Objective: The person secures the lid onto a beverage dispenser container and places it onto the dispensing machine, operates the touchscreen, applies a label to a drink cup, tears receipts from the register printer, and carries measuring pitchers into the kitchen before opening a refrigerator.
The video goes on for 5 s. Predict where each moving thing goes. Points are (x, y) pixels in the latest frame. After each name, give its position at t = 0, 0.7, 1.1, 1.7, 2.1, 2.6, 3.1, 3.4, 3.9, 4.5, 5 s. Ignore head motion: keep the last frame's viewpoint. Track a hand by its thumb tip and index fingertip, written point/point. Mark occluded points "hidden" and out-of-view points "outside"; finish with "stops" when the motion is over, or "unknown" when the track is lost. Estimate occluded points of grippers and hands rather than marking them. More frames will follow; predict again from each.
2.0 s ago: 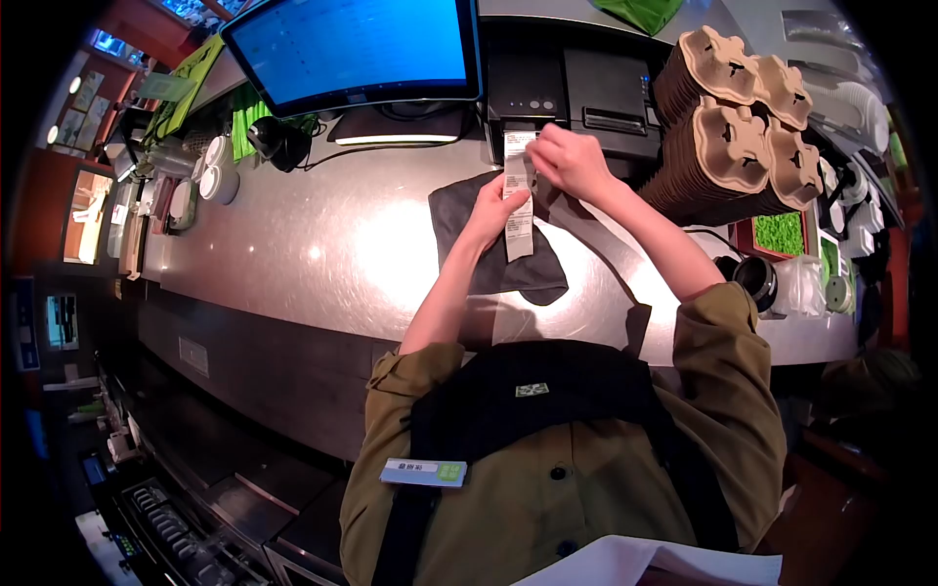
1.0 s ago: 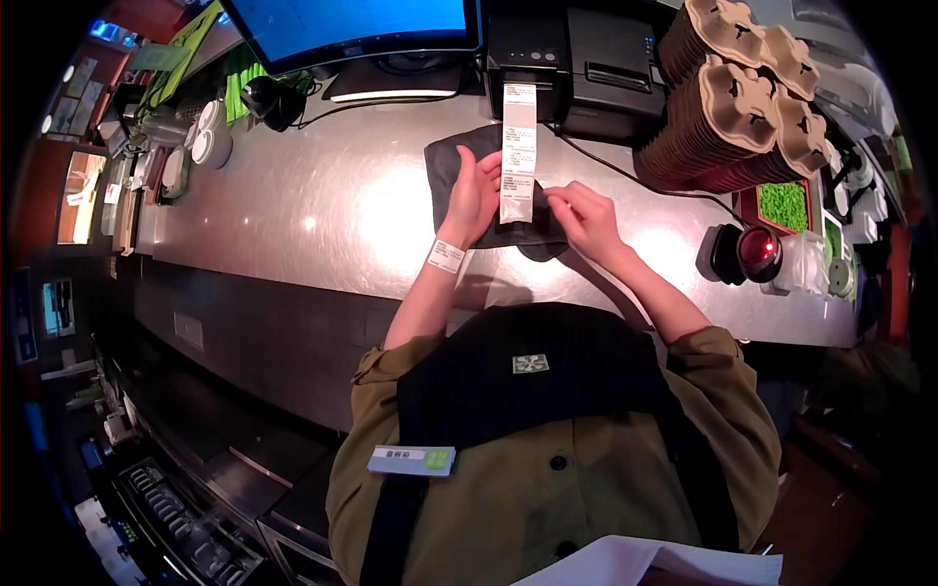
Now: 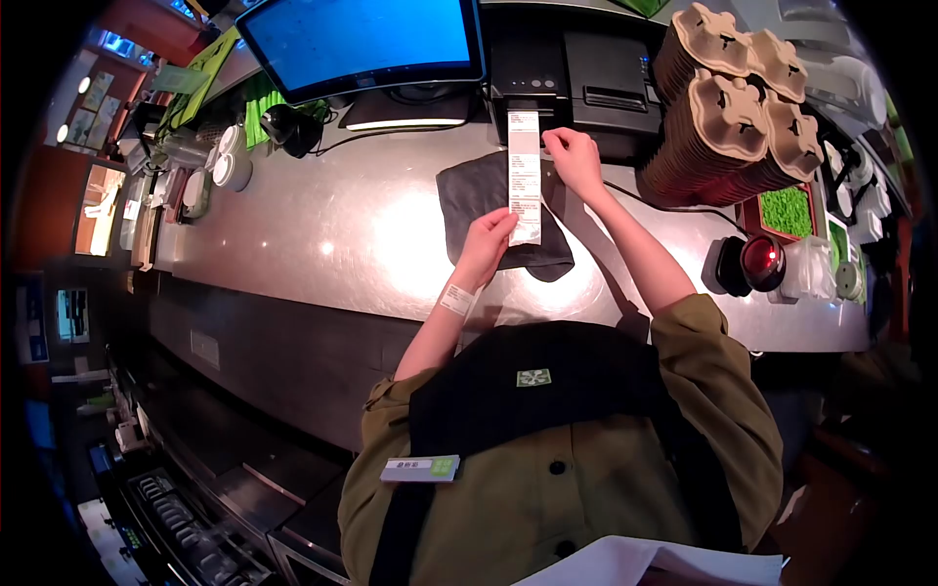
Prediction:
white printed label strip: (523, 177) (524, 177) (524, 176) (524, 176) (523, 177) (524, 163) (525, 140) (524, 152) (524, 152) (524, 152) hidden
dark gray wiping cloth: (498, 209) (498, 209) (498, 209) (498, 209) (498, 209) (490, 204) (450, 224) (433, 225) (374, 200) (614, 459) hidden
small white label sticker: (457, 300) (457, 299) (458, 299) (459, 299) (458, 301) (451, 282) hidden hidden hidden (742, 419) (776, 535)
left hand: (512, 214)/(524, 212) (514, 216)/(527, 217) (515, 217)/(527, 218) (515, 221)/(528, 217) (514, 227)/(525, 216) (517, 208)/(523, 198) (529, 177)/(538, 162) (466, 196)/(461, 169) (396, 176)/(369, 165) (820, 372)/(823, 366) (795, 545)/(796, 545)
right hand: (547, 133)/(548, 137) (540, 134)/(543, 142) (541, 143)/(543, 153) (540, 177)/(538, 179) (540, 184)/(535, 185) (537, 256)/(538, 231) (485, 305)/(472, 275) (471, 295)/(459, 265) (619, 320)/(625, 295) (758, 451)/(756, 437) (774, 539)/(774, 536)

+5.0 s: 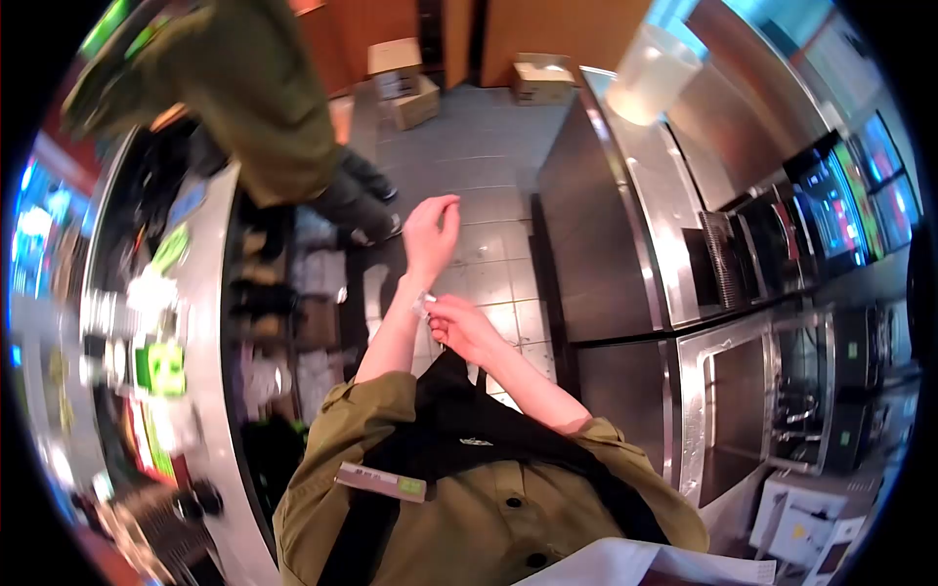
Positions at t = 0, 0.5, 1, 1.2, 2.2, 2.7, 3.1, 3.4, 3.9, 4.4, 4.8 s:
small white label sticker: (425, 303) (654, 85) (646, 11) outside (741, 56) (791, 127) (833, 181) (825, 232) (863, 238) (890, 244) (897, 242)
large translucent measuring pitcher: (651, 76) (651, 76) (629, 35) outside (712, 41) (787, 104) (830, 149) (833, 161) (848, 177) (868, 234) (873, 241)
smaller translucent measuring pitcher: hidden hidden hidden hidden (862, 246) (862, 246) (862, 246) (862, 246) (862, 246) (873, 241) (883, 238)
left hand: (452, 206)/(454, 200) (603, 65)/(597, 57) (610, 5)/(607, 7) outside (703, 28)/(701, 27) (791, 97)/(788, 96) (831, 139)/(829, 138) (835, 154)/(834, 154) (844, 167)/(844, 167) (865, 228)/(864, 228) (872, 241)/(871, 241)
right hand: (431, 305)/(430, 303) (657, 90)/(658, 87) (645, 11)/(649, 12) outside (743, 57)/(743, 58) (787, 120)/(788, 129) (830, 176)/(832, 182) (823, 226)/(822, 232) (855, 245)/(859, 256) (883, 239)/(888, 245) (891, 237)/(896, 243)

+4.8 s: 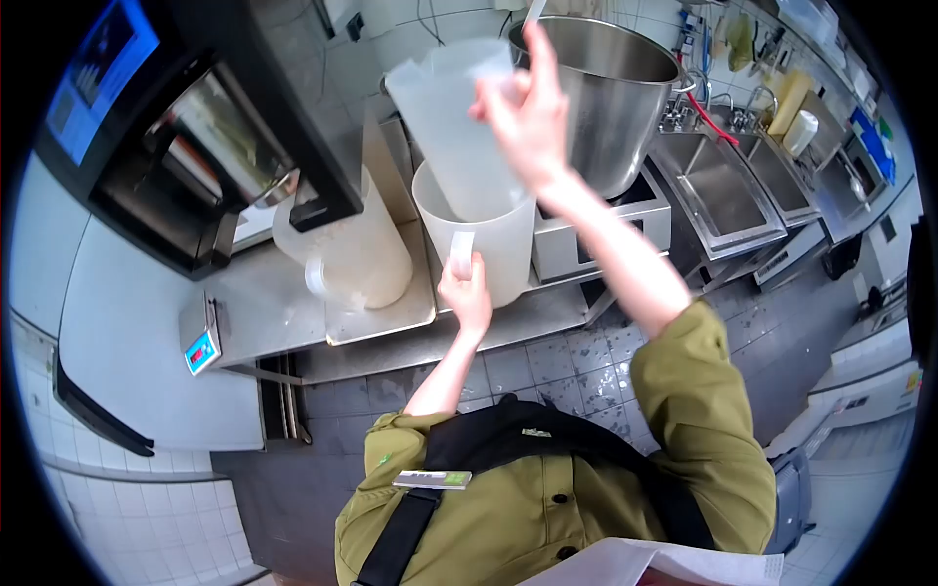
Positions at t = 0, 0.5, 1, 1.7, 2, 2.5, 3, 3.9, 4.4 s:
small white label sticker: (536, 9) (484, 80) (544, 76) (527, 67) (539, 71) hidden hidden hidden hidden
large translucent measuring pitcher: (478, 239) (508, 221) (508, 221) (508, 221) (508, 221) (508, 221) hidden hidden hidden
smaller translucent measuring pitcher: (460, 125) (460, 132) (426, 139) (431, 130) (435, 124) (469, 139) (504, 151) (545, 166) (557, 146)
small white label sticker: hidden (519, 139) (504, 130) (498, 126) (504, 123) (516, 160) (535, 172) (600, 196) (611, 203)
left hand: (477, 253)/(475, 265) (469, 171)/(439, 156) (440, 162)/(418, 151) (431, 158)/(411, 143) (436, 160)/(413, 145) (461, 200)/(417, 174) (458, 206)/(449, 190) (470, 246)/(444, 209) (482, 192)/(445, 156)
right hand: (484, 87)/(532, 31) (447, 168)/(481, 98) (497, 144)/(542, 89) (492, 137)/(530, 79) (499, 132)/(541, 85) (525, 156)/(548, 135) (538, 188)/(569, 157) (590, 263)/(588, 236) (619, 245)/(606, 220)

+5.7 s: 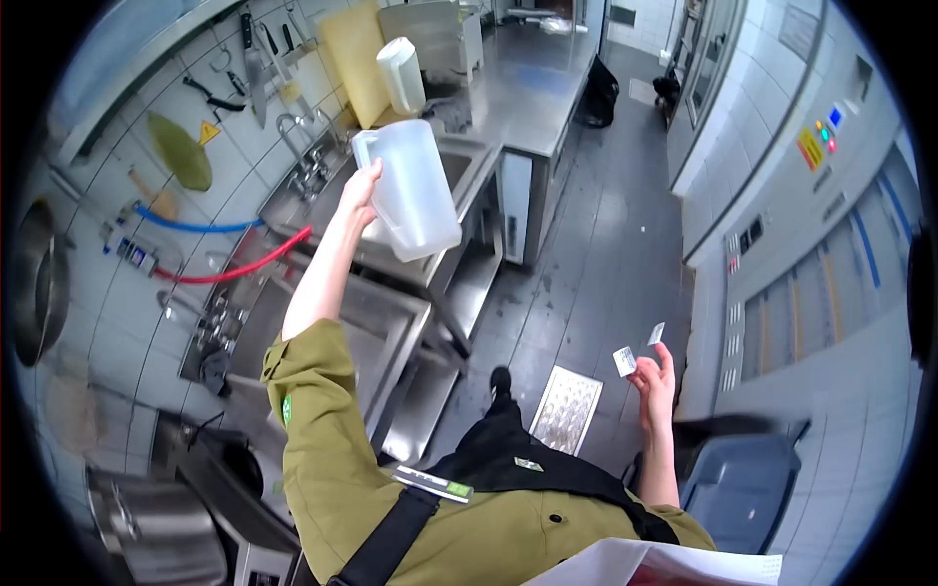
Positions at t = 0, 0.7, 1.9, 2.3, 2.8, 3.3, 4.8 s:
small white label sticker: (657, 333) (650, 158) (567, 95) (577, 93) (510, 64) (506, 63) (663, 67)
smaller translucent measuring pitcher: (410, 188) (378, 128) (375, 189) (375, 189) (375, 189) (375, 189) hidden
small white label sticker: (624, 360) (634, 173) (558, 115) (566, 112) (504, 84) (500, 77) (606, 88)
pitcher with white lid: (402, 76) (402, 76) (401, 73) (384, 92) (358, 206) (358, 218) (555, 43)
left hand: (378, 156)/(391, 164) (390, 120)/(388, 127) (390, 67)/(393, 77) (366, 97)/(376, 97) (364, 213)/(369, 214) (360, 222)/(367, 228) (605, 89)/(609, 87)
right hand: (645, 362)/(655, 343) (644, 167)/(653, 167) (565, 108)/(570, 100) (575, 106)/(580, 99) (513, 78)/(514, 70) (509, 72)/(510, 70) (666, 70)/(665, 70)

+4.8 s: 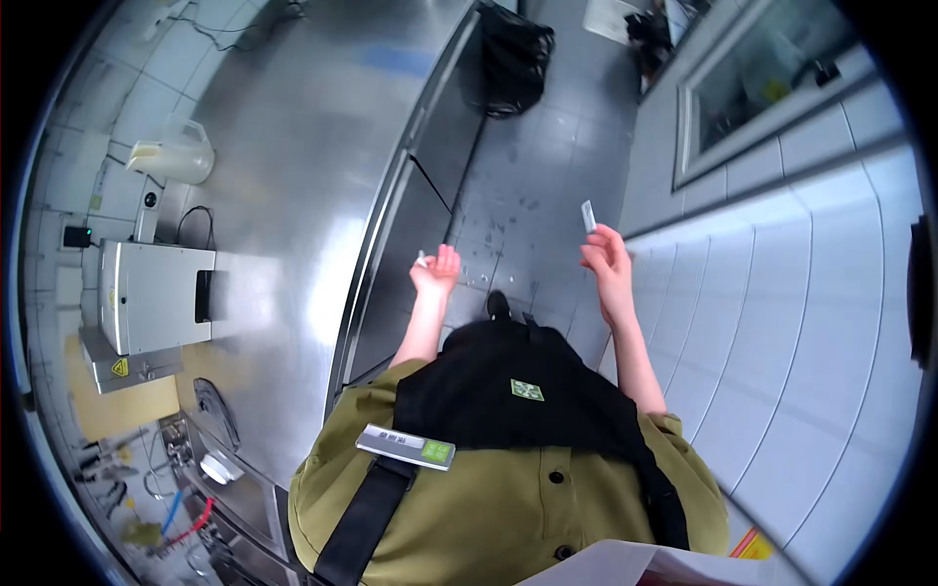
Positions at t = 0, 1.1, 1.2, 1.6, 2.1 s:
small white label sticker: (588, 217) (488, 209) (494, 226) (470, 258) (450, 241)
small white label sticker: (422, 259) (546, 432) (538, 463) (519, 494) (528, 333)
stainless steel refrigerator door: (451, 110) (471, 383) (469, 400) (484, 420) (500, 412)
left hand: (422, 256)/(429, 258) (549, 446)/(548, 439) (542, 473)/(542, 469) (523, 503)/(523, 504) (530, 340)/(533, 334)
right hand: (590, 246)/(594, 228) (495, 196)/(490, 201) (500, 212)/(495, 217) (479, 246)/(472, 249) (457, 230)/(451, 233)

